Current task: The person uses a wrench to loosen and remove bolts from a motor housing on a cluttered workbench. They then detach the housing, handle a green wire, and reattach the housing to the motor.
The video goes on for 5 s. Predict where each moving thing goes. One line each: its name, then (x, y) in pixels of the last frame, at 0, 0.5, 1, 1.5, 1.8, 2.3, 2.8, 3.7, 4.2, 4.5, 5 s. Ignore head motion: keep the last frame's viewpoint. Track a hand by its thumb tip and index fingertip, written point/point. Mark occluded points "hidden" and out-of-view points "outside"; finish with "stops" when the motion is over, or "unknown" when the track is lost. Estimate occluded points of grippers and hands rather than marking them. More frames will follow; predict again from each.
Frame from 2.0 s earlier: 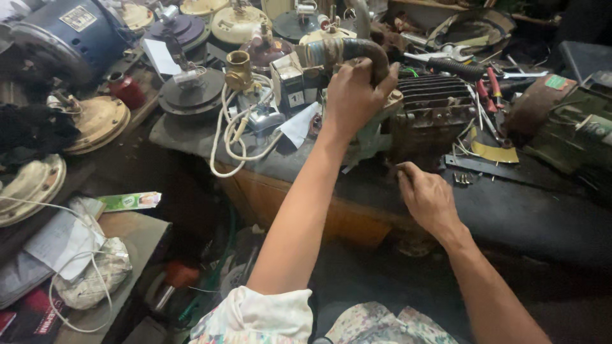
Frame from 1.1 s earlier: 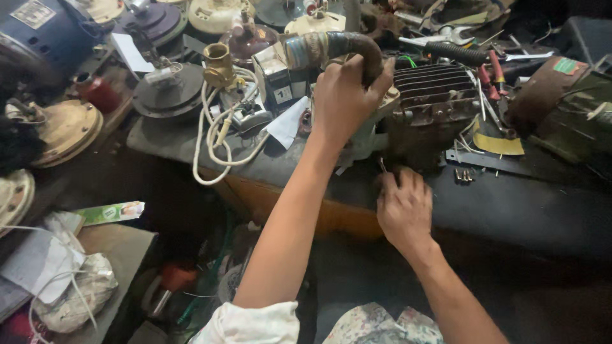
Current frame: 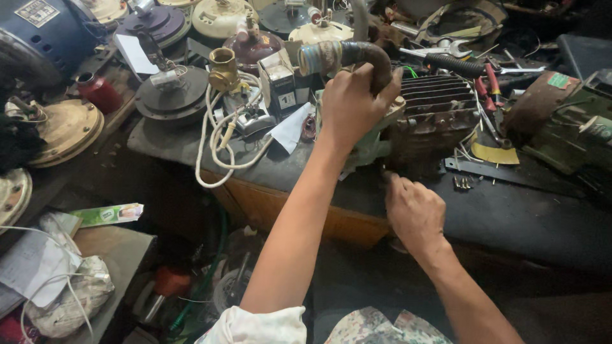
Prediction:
pump with finned motor and bent pipes: (409, 117) (408, 113) (410, 111) (396, 106) (388, 101) (386, 97) (386, 94) (386, 89) (382, 91) (385, 87) (395, 102)
small silver open-end wrench: (387, 177) (385, 179) (386, 179) (410, 189) (411, 169) (388, 137) (385, 135) (378, 132) (374, 140) (376, 144) (450, 192)
left hand: (401, 73)/(378, 86) (402, 73)/(377, 88) (399, 68)/(377, 84) (359, 30)/(342, 45) (355, 23)/(337, 32) (348, 12)/(332, 19) (352, 17)/(329, 21) (349, 9)/(329, 20) (337, 21)/(339, 15) (343, 1)/(322, 13) (357, 21)/(338, 33)
right hand: (394, 186)/(391, 175) (382, 192)/(383, 178) (382, 194)/(383, 179) (413, 193)/(415, 183) (408, 175)/(410, 162) (381, 143)/(384, 128) (378, 135)/(387, 125) (371, 131)/(384, 129) (370, 137)/(379, 136) (373, 139)/(381, 140) (457, 195)/(455, 189)

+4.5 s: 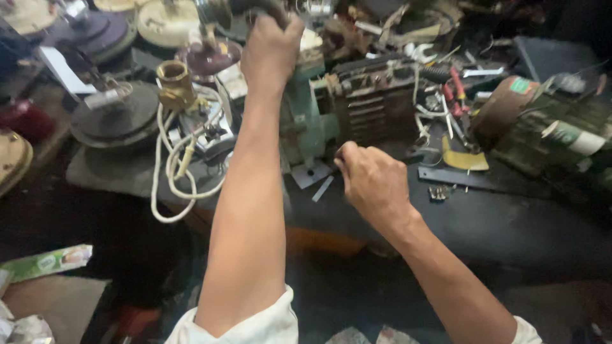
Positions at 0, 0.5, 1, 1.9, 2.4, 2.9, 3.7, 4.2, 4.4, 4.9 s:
pump with finned motor and bent pipes: (346, 100) (348, 117) (351, 128) (334, 129) (334, 133) (341, 126) (349, 127) (348, 128) (347, 128) (378, 125)
small silver open-end wrench: (340, 161) (415, 203) (490, 185) (486, 181) stops
left hand: (294, 14)/(275, 26) (309, 36)/(291, 49) (329, 70)/(316, 72) (312, 86)/(304, 77) (311, 89)/(305, 84) (319, 82)/(310, 74) (325, 81)/(322, 70) (323, 83)/(320, 74) (320, 83)/(313, 76) (459, 174)/(426, 149)
right hand: (335, 160)/(342, 160) (423, 210)/(421, 204) (505, 196)/(510, 187) (516, 198)/(524, 176) (512, 201)/(512, 182) (442, 142)/(432, 129) (440, 135)/(434, 127) (429, 138)/(422, 130) (444, 137)/(440, 127) (458, 123)/(442, 119)

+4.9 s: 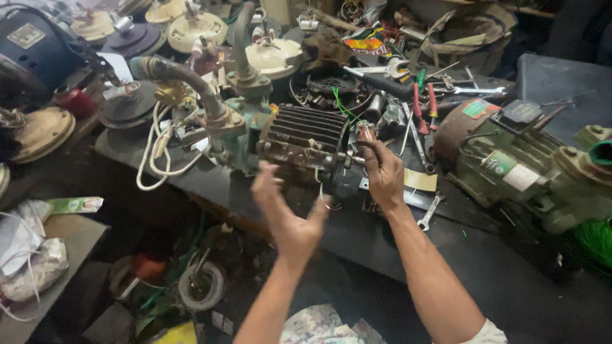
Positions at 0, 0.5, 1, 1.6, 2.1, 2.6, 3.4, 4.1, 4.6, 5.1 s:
pump with finned motor and bent pipes: (285, 140) (285, 140) (285, 140) (285, 140) (286, 145) (287, 162) stops
left hand: (325, 198)/(267, 170) (316, 204)/(290, 166) (311, 223)/(294, 195) (228, 156)/(175, 138) (243, 118)/(217, 108) (250, 108)/(238, 88) (273, 222)/(261, 202) (257, 235)/(248, 214) (259, 235)/(243, 203) (285, 226)/(268, 195)
right hand: (367, 149)/(363, 142) (368, 149)/(366, 142) (367, 151)/(365, 145) (363, 158)/(365, 162) (359, 167)/(364, 169) (337, 219)/(349, 227) (396, 251)/(398, 242) (392, 252)/(394, 246) stops

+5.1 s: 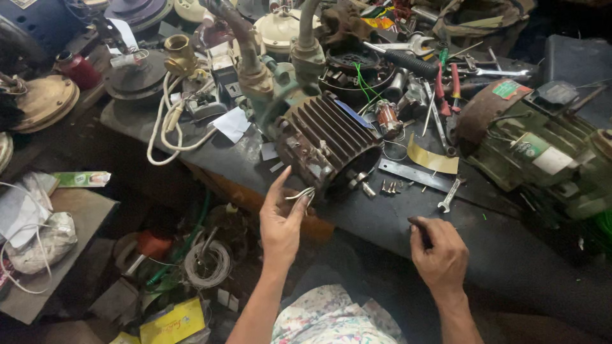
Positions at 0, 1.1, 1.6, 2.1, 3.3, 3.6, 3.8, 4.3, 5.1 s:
left hand: (308, 198)/(290, 167) (295, 204)/(284, 167) (272, 217)/(270, 193) (268, 222)/(268, 203) (270, 225)/(271, 208) (269, 225)/(271, 210) (270, 224)/(272, 209) (267, 224)/(268, 209) (275, 224)/(276, 211)
right hand: (415, 227)/(417, 220) (405, 223)/(414, 207) (352, 185)/(369, 174) (357, 185)/(374, 171) (356, 173)/(369, 183) (354, 181)/(371, 173) (356, 184)/(376, 172) (349, 192)/(375, 162) (370, 185)/(373, 208)

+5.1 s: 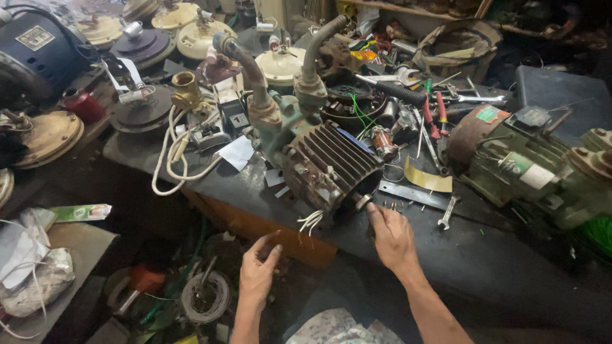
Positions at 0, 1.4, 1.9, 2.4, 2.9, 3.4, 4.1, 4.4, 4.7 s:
round motor end cover with green wires: (353, 97) (353, 97) (365, 95) (354, 100) (359, 86) (370, 69) (432, 190) (425, 246) (408, 240)
left hand: (280, 247)/(281, 234) (364, 122)/(367, 94) (363, 96)/(379, 82) (356, 96)/(376, 81) (368, 90)/(366, 76) (391, 69)/(392, 45) (421, 206)/(435, 163) (421, 279)/(432, 223) (398, 272)/(392, 238)
right hand: (371, 205)/(374, 227) (451, 209)/(440, 214) (440, 207)/(441, 210) (436, 211)/(440, 211) (433, 214)/(436, 215) (439, 212)/(443, 213) (462, 253)/(451, 200) (430, 257)/(435, 218) (406, 254)/(428, 213)

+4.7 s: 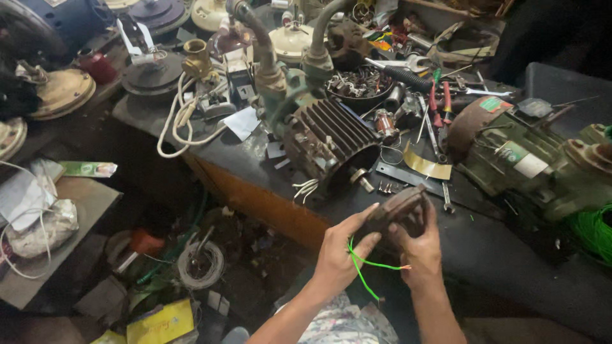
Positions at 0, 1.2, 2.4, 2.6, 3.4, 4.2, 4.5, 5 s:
round motor end cover with green wires: (393, 213) (366, 184) (362, 185) (380, 198) (396, 217) (390, 210) (392, 213) (408, 210)
left hand: (379, 237)/(376, 206) (342, 214)/(333, 190) (319, 227)/(326, 214) (329, 233)/(339, 220) (350, 225)/(362, 208) (385, 227)/(382, 204) (385, 231)/(382, 205) (389, 228)/(392, 217)
right hand: (390, 229)/(417, 194) (362, 200)/(395, 163) (369, 196)/(395, 158) (391, 208)/(418, 170) (405, 227)/(435, 192) (422, 226)/(444, 197) (362, 280)/(348, 270) (342, 196)/(340, 172)

